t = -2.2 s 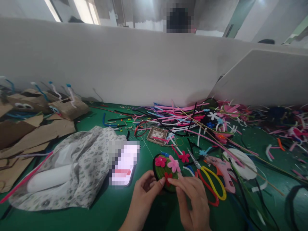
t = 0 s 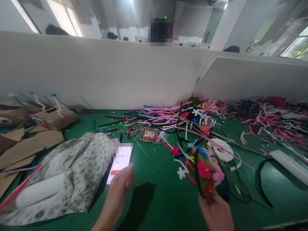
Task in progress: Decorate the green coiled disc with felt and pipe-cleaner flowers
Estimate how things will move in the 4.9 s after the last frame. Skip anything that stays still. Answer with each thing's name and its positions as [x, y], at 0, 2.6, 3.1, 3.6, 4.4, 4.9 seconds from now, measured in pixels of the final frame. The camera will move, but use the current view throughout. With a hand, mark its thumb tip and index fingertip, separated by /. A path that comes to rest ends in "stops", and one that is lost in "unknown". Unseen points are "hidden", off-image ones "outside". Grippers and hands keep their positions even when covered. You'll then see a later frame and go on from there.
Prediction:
green coiled disc with flowers: [206, 172] [173, 166] [174, 168] [169, 179] [168, 182] [173, 182]
right hand: [207, 185]/[205, 175] [183, 179]/[184, 170] [184, 179]/[184, 168] [183, 188]/[180, 176] [183, 189]/[180, 177] [188, 190]/[186, 180]

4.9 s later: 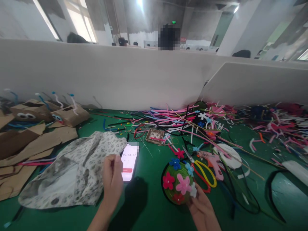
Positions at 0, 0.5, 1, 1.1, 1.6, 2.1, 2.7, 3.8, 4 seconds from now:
green coiled disc with flowers: [178, 184] [176, 186] [178, 190] [181, 192] outside outside outside [181, 185] [174, 173]
left hand: [119, 157]/[122, 164] [159, 177]/[155, 191] [153, 174]/[150, 190] [138, 165]/[139, 179] [173, 204]/[173, 206] [176, 202]/[173, 205] [125, 153]/[127, 158] [158, 172]/[159, 171] [154, 168]/[157, 162]
right hand: [192, 192]/[191, 182] [194, 185]/[192, 173] [195, 184]/[195, 171] [199, 186]/[199, 172] [179, 204]/[179, 176] [165, 227]/[159, 189] [171, 215]/[167, 183] [197, 174]/[193, 166] [189, 175]/[187, 165]

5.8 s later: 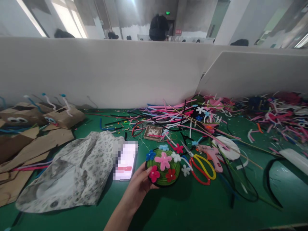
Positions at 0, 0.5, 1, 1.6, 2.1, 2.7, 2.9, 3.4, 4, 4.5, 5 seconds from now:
green coiled disc with flowers: [163, 167] [164, 166] [165, 167] [164, 168] [166, 171] [173, 169] [173, 168] [171, 168] [184, 161] [215, 173] [157, 158]
left hand: [154, 168]/[156, 161] [155, 167]/[157, 160] [157, 170]/[158, 163] [155, 175]/[155, 163] [158, 174]/[157, 163] [149, 170]/[143, 166] [149, 173]/[145, 173] [167, 175]/[171, 163] [144, 165]/[139, 156] [151, 199]/[159, 194] [154, 197]/[155, 175]

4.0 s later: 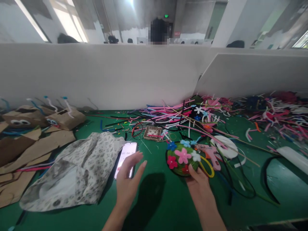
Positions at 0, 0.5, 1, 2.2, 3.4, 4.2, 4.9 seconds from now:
green coiled disc with flowers: [183, 159] [213, 171] [157, 156] stops
pink hot glue gun: [211, 153] [211, 153] [211, 153] [185, 159] stops
left hand: [143, 163]/[138, 154] [151, 195]/[158, 190] [154, 193]/[154, 172] [156, 154]/[158, 150] stops
right hand: [191, 162]/[189, 153] [222, 173]/[215, 164] [217, 186]/[220, 183] [184, 165]/[191, 162] [185, 164]/[190, 162] [182, 163]/[188, 162] [183, 163]/[187, 161]

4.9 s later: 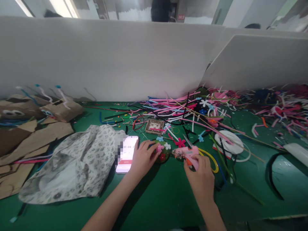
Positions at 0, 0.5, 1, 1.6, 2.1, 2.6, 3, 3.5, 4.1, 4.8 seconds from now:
pink hot glue gun: [188, 154] [188, 154] [188, 154] [188, 154] [194, 155] [208, 151] stops
right hand: [188, 160]/[192, 157] [187, 158]/[191, 157] [187, 160]/[191, 158] [187, 159]/[191, 157] [192, 159]/[198, 158] [182, 130]/[182, 130] [154, 123]/[154, 120] [168, 139]/[168, 140] [170, 155]/[167, 153] [170, 154]/[168, 153]

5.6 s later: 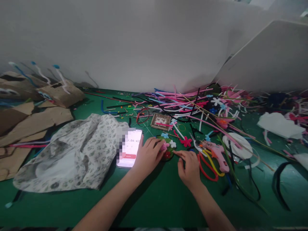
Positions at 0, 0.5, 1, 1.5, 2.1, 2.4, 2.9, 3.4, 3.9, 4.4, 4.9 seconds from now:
pink hot glue gun: [217, 153] [217, 153] [217, 153] [217, 153] [219, 154] [218, 154] [218, 153] [218, 153] [218, 149] [205, 159] [206, 162]
right hand: [181, 159]/[176, 153] [182, 160]/[177, 159] [183, 153]/[179, 152] [253, 178]/[256, 175] [226, 171]/[229, 164] [224, 172]/[228, 163] [223, 169]/[227, 163] [222, 166]/[230, 162] [215, 149]/[227, 148] [202, 163]/[214, 158] [204, 166]/[218, 163]

